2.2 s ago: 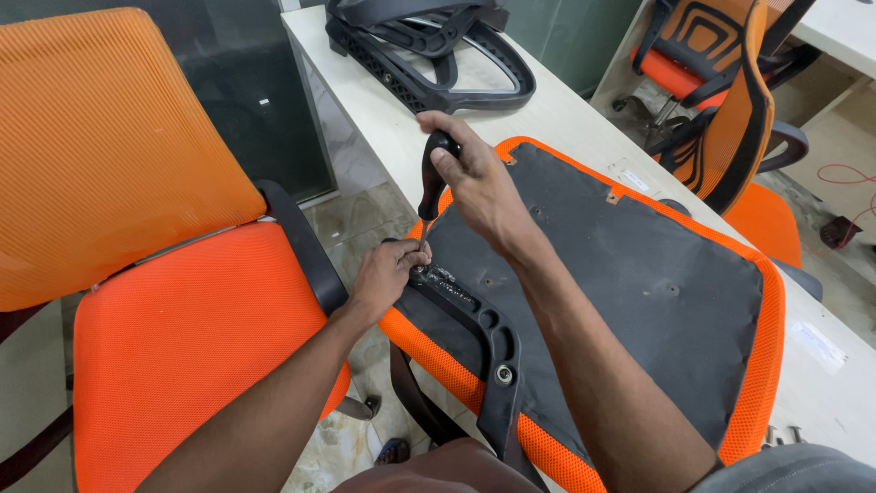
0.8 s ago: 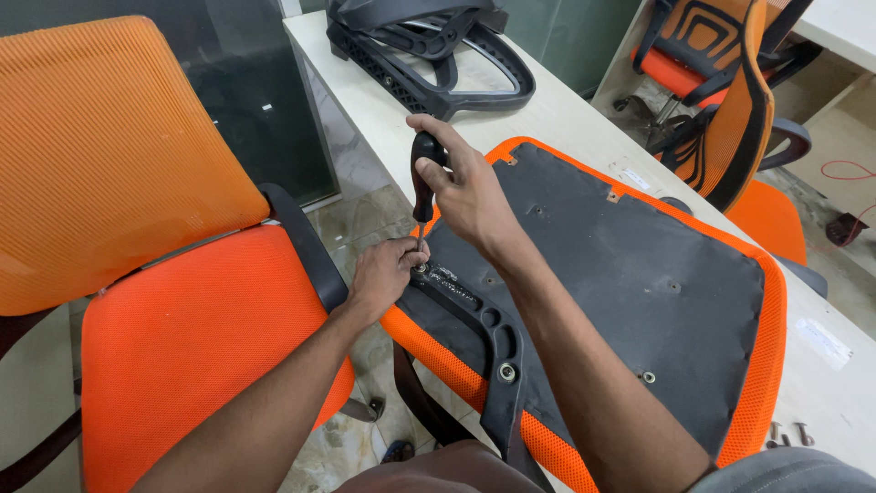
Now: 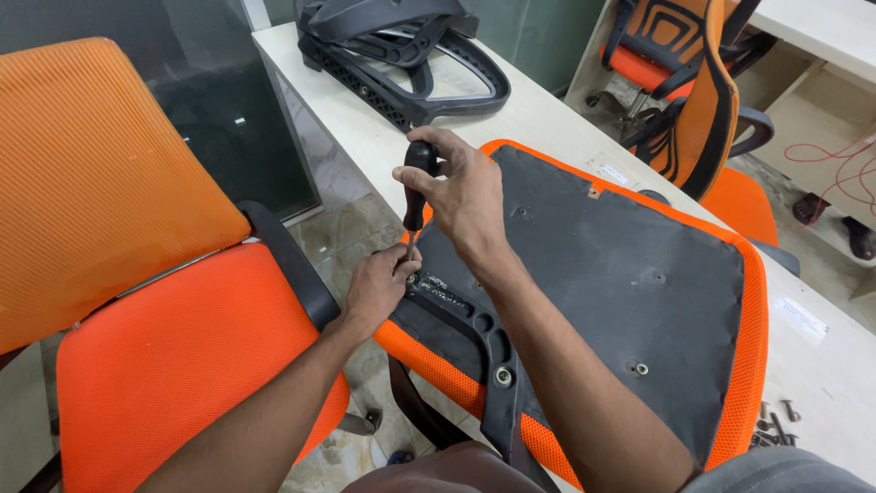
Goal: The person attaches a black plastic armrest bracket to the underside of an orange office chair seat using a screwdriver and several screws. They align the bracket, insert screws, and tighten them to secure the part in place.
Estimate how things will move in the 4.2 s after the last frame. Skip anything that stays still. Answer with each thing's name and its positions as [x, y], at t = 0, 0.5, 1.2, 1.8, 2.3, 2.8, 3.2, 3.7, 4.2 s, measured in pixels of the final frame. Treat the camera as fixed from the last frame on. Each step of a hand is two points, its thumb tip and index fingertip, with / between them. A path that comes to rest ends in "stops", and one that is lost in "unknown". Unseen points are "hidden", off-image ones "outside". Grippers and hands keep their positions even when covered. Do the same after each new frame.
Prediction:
black-handled screwdriver: [416, 196] [417, 195] [408, 198] [409, 198] [397, 200] [404, 198] [409, 200] stops
right hand: [404, 176]/[416, 144] [408, 170]/[411, 140] [395, 180]/[398, 145] [386, 173]/[381, 149] [375, 180]/[370, 154] [372, 181]/[375, 157] [388, 178]/[386, 158] [389, 170]/[391, 156] [392, 173]/[397, 170]

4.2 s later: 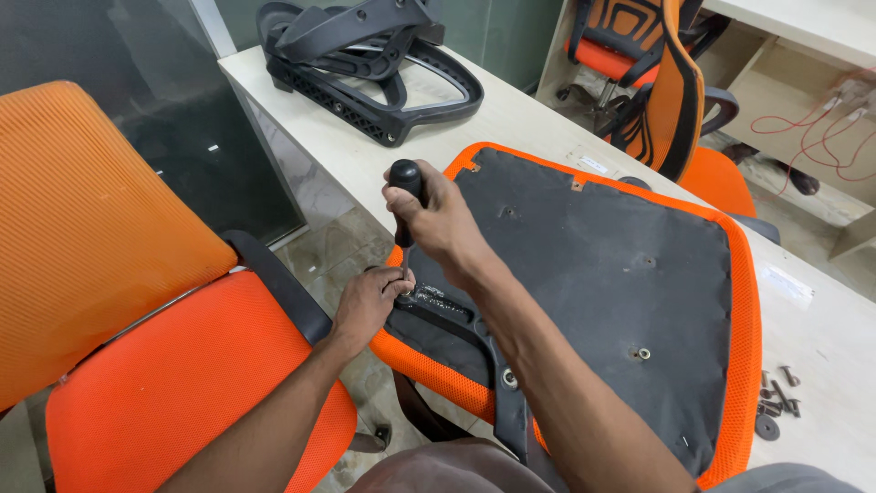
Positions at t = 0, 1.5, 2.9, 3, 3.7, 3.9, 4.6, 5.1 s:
black-handled screwdriver: [405, 216] [775, 285] [743, 298] stops
orange chair seat with black underside and attached armrest: [578, 282] [552, 284] [501, 298] [495, 295] [524, 301] [514, 280] stops
orange mesh-back office chair: [185, 379] [185, 379] [185, 379] [185, 379] [185, 379] [185, 379] [168, 417] [207, 396]
left hand: [410, 283]/[409, 278] [585, 329]/[588, 309] [387, 297]/[358, 305] [381, 294]/[361, 293] [297, 304]/[294, 301] [228, 316]/[226, 311] outside outside
right hand: [381, 189]/[385, 184] [791, 298]/[769, 296] [645, 363]/[644, 379] [632, 362]/[665, 382] [369, 283]/[368, 265] [308, 310]/[308, 289] [304, 335]/[299, 300] [316, 316]/[308, 284]

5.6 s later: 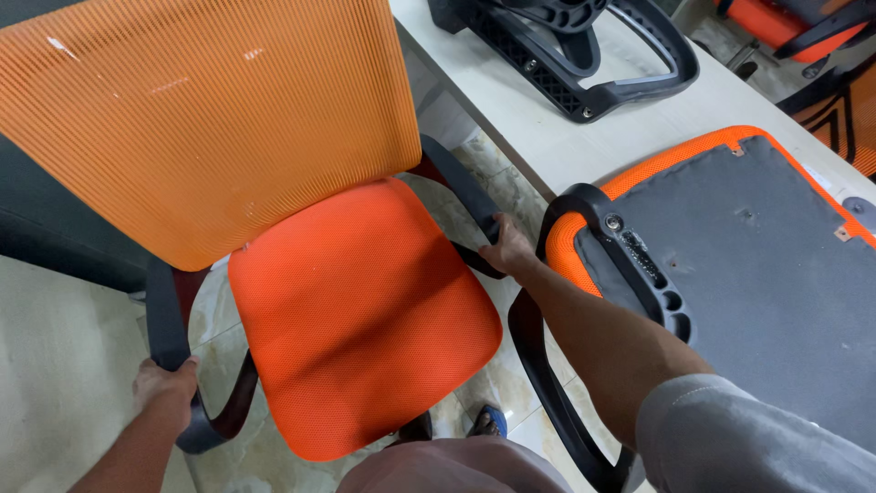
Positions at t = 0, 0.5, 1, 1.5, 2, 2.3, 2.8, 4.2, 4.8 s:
orange chair seat with black underside and attached armrest: [766, 308] [766, 308] [766, 308] [766, 308] [766, 308] [766, 308] [737, 357] [640, 315] [642, 340]
orange mesh-back office chair: [356, 304] [363, 307] [358, 292] [340, 285] [330, 279] [320, 275] [339, 254] stops
left hand: [198, 360]/[161, 365] [205, 359]/[168, 362] [193, 386]/[128, 363] [171, 342]/[120, 308] [170, 292]/[131, 249] [211, 272]/[175, 245] [575, 340]/[557, 343] [511, 252]/[483, 267] [499, 255]/[477, 273]
right hand: [485, 252]/[496, 216] [500, 270]/[503, 225] [488, 263]/[495, 219] [480, 278]/[503, 233] [482, 308]/[507, 267] [483, 289]/[497, 262] [793, 339]/[818, 328] [802, 323]/[836, 345] [822, 370]/[832, 403]

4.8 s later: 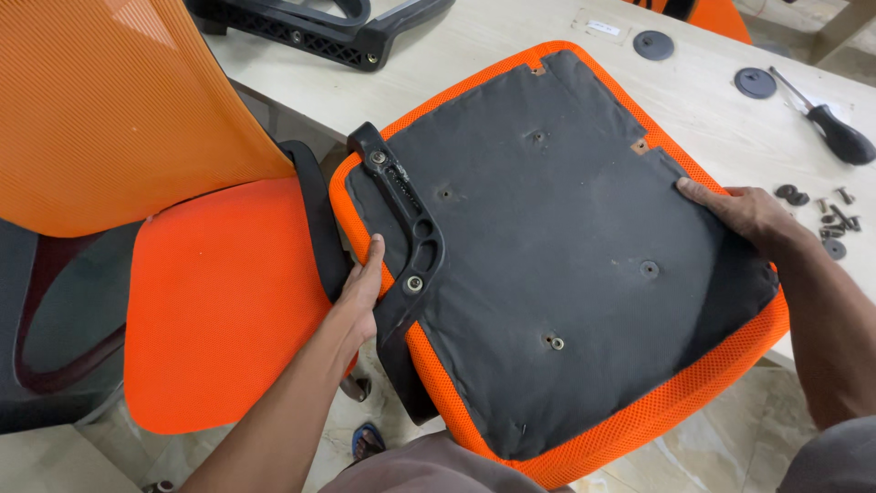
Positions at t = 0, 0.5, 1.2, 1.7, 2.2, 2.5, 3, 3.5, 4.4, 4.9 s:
orange chair seat with black underside and attached armrest: [547, 240] [536, 292] [420, 356] [265, 395] [242, 370] [260, 373] [311, 331] [303, 332] [333, 354] [313, 367]
orange mesh-back office chair: [226, 290] [226, 290] [226, 290] [226, 290] [226, 290] [226, 290] [226, 290] [32, 385] [27, 427] [32, 435]
left hand: [375, 235]/[377, 258] [348, 269]/[362, 288] [203, 362]/[248, 365] [86, 360]/[99, 371] [79, 352]/[86, 340] [119, 395]/[58, 339] [70, 415]/[69, 413] [38, 455]/outside outside outside
right hand: [683, 190]/[709, 211] [689, 247]/[729, 267] [567, 280]/[605, 288] [435, 330]/[472, 342] [411, 323]/[445, 338] [429, 326]/[460, 345] [433, 302]/[455, 326] [422, 299]/[446, 321] [441, 316]/[469, 330] [428, 311]/[449, 325]

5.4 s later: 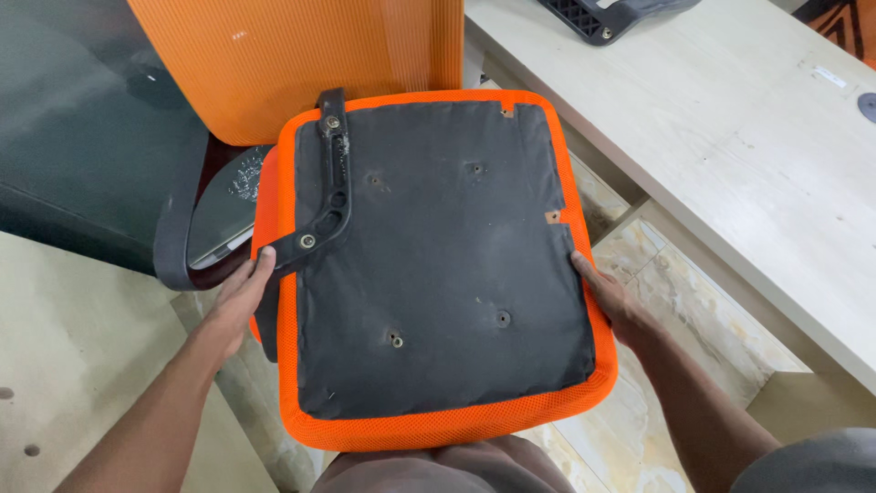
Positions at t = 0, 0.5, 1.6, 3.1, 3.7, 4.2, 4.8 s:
orange chair seat with black underside and attached armrest: [441, 256] [436, 255] [419, 240] [441, 263] [423, 279] [415, 273] [386, 250]
left hand: [265, 254]/[269, 260] [259, 232]/[274, 246] [272, 230]/[230, 222] [363, 228]/[338, 197] [362, 226]/[340, 198] [363, 224]/[339, 190] [377, 220]/[350, 185]
right hand: [575, 258]/[571, 279] [573, 240]/[574, 257] [566, 238]/[552, 251] [571, 209]/[532, 229] [560, 232]/[522, 251] [577, 251]/[539, 267] [570, 245]/[534, 261]

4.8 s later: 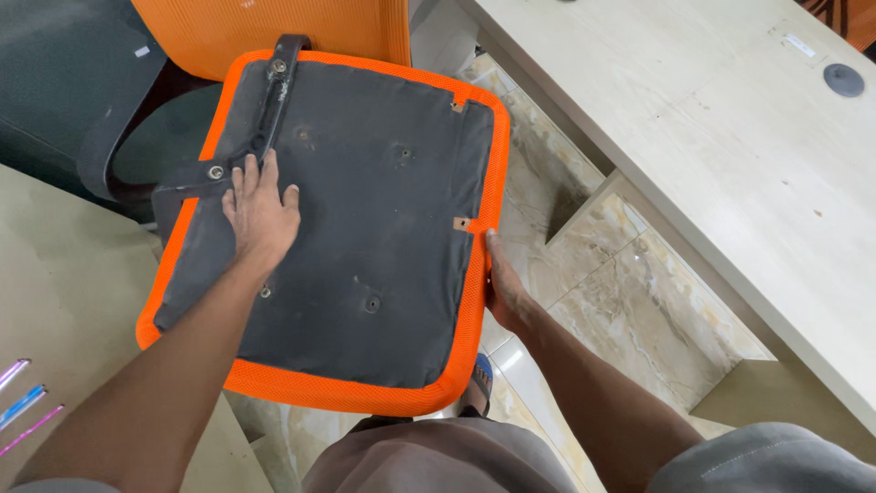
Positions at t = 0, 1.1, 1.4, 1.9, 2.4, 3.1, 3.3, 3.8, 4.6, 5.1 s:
orange chair seat with black underside and attached armrest: [339, 226] [268, 216] [283, 168] stops
black plastic loop armrest: hidden outside outside outside outside outside outside outside [594, 111] [557, 144]
left hand: [295, 191]/[268, 152] [454, 105]/[452, 89] [493, 41]/[492, 22] outside outside outside outside outside outside [529, 24]/[544, 53]
right hand: [495, 235]/[467, 249] [557, 107]/[537, 121] [585, 59]/[563, 75] [606, 8]/[588, 27] [608, 2]/[591, 22] outside [680, 7]/[680, 1] [718, 102]/[726, 91] [665, 243]/[647, 242] [547, 161]/[533, 177]

